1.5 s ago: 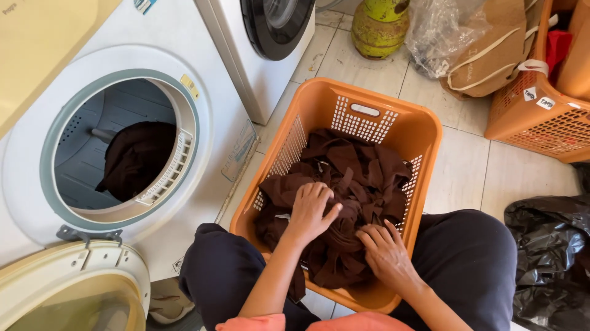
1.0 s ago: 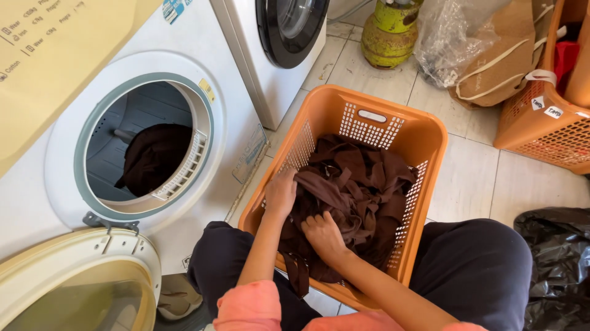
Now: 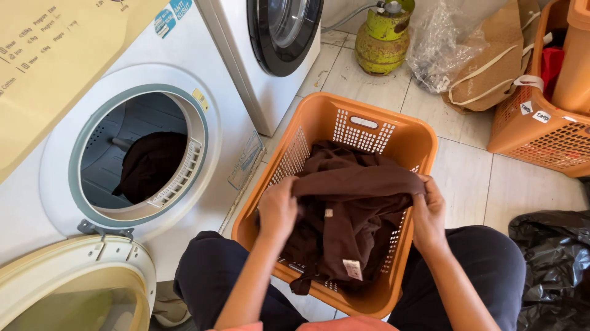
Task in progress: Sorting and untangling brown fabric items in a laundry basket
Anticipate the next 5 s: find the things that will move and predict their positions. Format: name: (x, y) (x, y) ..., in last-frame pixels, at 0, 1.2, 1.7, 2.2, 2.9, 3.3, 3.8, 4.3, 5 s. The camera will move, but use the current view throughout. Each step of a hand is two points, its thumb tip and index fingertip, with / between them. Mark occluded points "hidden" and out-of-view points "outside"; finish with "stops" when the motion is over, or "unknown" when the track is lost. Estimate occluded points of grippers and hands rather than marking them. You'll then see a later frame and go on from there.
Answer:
tangled bundle of brown fabric with straps: (347, 210) (355, 201) (349, 203) (343, 205) (343, 206) (341, 206) (342, 206) (341, 202) (334, 203)
left hand: (292, 200)/(296, 180) (309, 208)/(314, 182) (302, 182)/(307, 160) (349, 236)/(348, 234) (338, 240)/(330, 231) (349, 246)/(316, 230) (334, 237)/(333, 213) (322, 211)/(327, 194) (314, 201)/(296, 202)
right hand: (416, 184)/(409, 174) (420, 129)/(411, 130) (348, 200)/(359, 184) (376, 206)/(373, 198) (346, 233)/(354, 223) (349, 246)/(348, 231) (366, 174)/(364, 173) (340, 226)/(351, 184) (335, 198)/(336, 177)

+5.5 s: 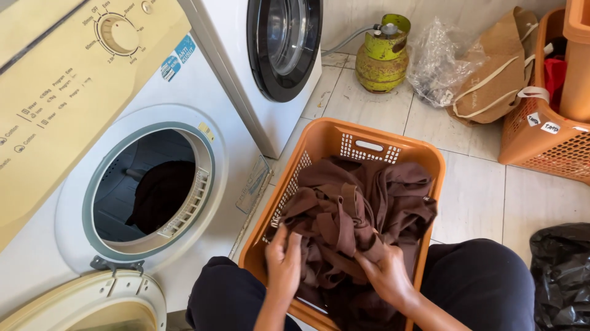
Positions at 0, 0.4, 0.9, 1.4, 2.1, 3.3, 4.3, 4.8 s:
tangled bundle of brown fabric with straps: (352, 232) (346, 244) (352, 236) (350, 234) (338, 233) (336, 226) (341, 237) (342, 236)
left hand: (296, 234)/(282, 220) (296, 210)/(284, 208) (356, 223)/(332, 211) (318, 222)/(322, 236) (306, 212)/(313, 224) (326, 212)/(318, 195) (307, 207)/(305, 205) (298, 212)/(299, 204)
right hand: (357, 255)/(361, 250) (370, 217)/(373, 231) (389, 201)/(386, 219) (372, 210)/(361, 219) (349, 204)/(343, 179) (333, 188)/(333, 196) (332, 212)/(327, 206) (333, 220)/(325, 217)

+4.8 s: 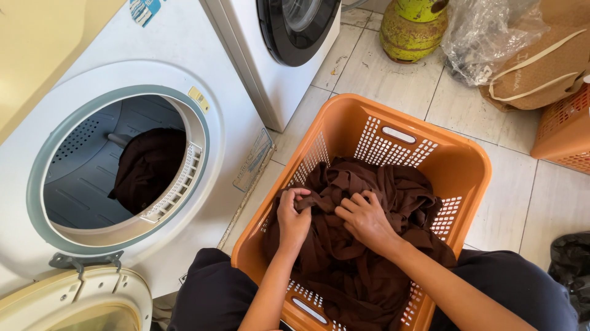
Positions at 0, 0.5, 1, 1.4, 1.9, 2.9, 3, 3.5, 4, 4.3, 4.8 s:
tangled bundle of brown fabric with straps: (358, 237) (358, 232) (359, 235) (358, 236) (358, 232) (363, 225) (365, 223) (361, 230) (357, 246) (361, 250) (387, 258)
left hand: (308, 204)/(311, 195) (349, 226)/(320, 188) (325, 216)/(320, 202) (320, 219)/(315, 191) (350, 219)/(350, 207) (344, 239)/(325, 206) (335, 235)/(317, 198) (324, 215)/(318, 202) (303, 186)/(280, 168) (345, 243)/(338, 221) (314, 184)/(319, 182)
right hand: (348, 216)/(340, 213) (363, 202)/(362, 194) (348, 206)/(358, 198) (370, 202)/(365, 191) (371, 196)/(369, 192) (355, 205)/(381, 201) (358, 234)/(374, 215) (366, 228)/(371, 192) (376, 249)/(373, 243) (405, 256)/(401, 235) (474, 313)/(465, 300)

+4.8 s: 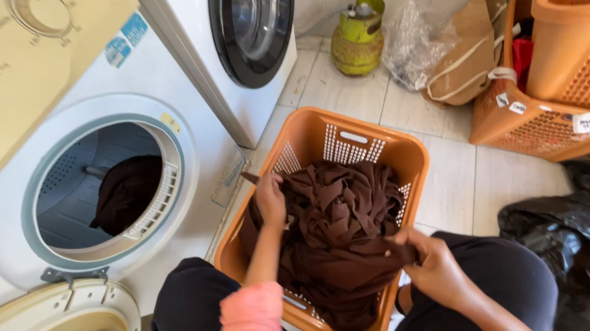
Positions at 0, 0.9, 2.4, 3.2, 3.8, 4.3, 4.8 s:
tangled bundle of brown fabric with straps: (336, 234) (331, 235) (326, 238) (328, 234) (339, 231) (327, 220) (329, 218)
left hand: (274, 183)/(278, 180) (284, 223)/(291, 236) (336, 248)/(328, 258) (285, 226)/(275, 199) (268, 234)/(276, 214) (308, 228)/(306, 208) (326, 225)/(307, 206)
right hand: (404, 266)/(393, 254) (388, 265)/(377, 243) (333, 196)/(337, 190) (353, 254)/(355, 220) (386, 194)/(377, 178) (336, 208)/(345, 190) (341, 228)/(348, 203)

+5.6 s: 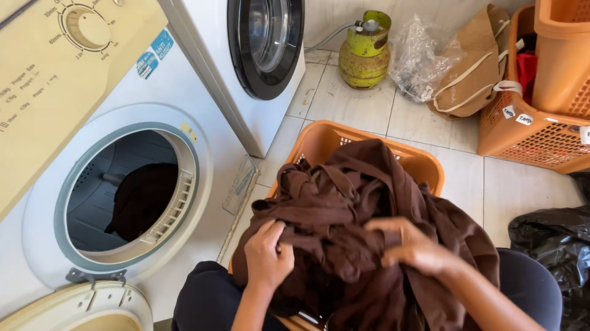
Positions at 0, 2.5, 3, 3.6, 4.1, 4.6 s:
tangled bundle of brown fabric with straps: (360, 234) (334, 207) (335, 212) (337, 222) (327, 231) (334, 233)
left hand: (280, 245)/(285, 232) (287, 226)/(286, 209) (304, 237)/(305, 210) (315, 242)/(322, 209) (295, 221)/(293, 206) (310, 260)/(309, 254)

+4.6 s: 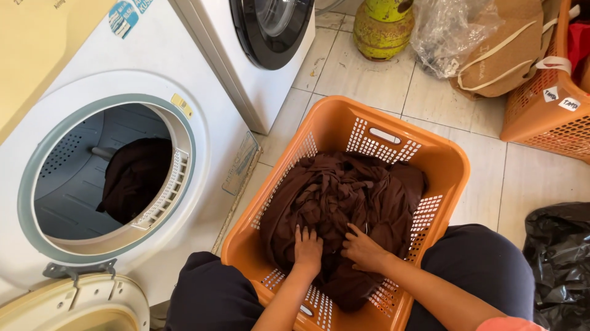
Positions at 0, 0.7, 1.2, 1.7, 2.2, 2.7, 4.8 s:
tangled bundle of brown fabric with straps: (343, 221) (341, 213) (349, 212) (349, 202) (348, 205) (344, 207) hidden
left hand: (317, 247)/(315, 241) (355, 235)/(348, 234) (347, 229)/(352, 223) (338, 230)/(337, 215) (334, 212)/(320, 211) (349, 233)/(348, 238) unknown
right hand: (356, 267)/(346, 252) (407, 179)/(401, 175) (348, 211)/(363, 216) (400, 147)/(419, 130) (346, 205)/(342, 202) (351, 205)/(350, 203) unknown

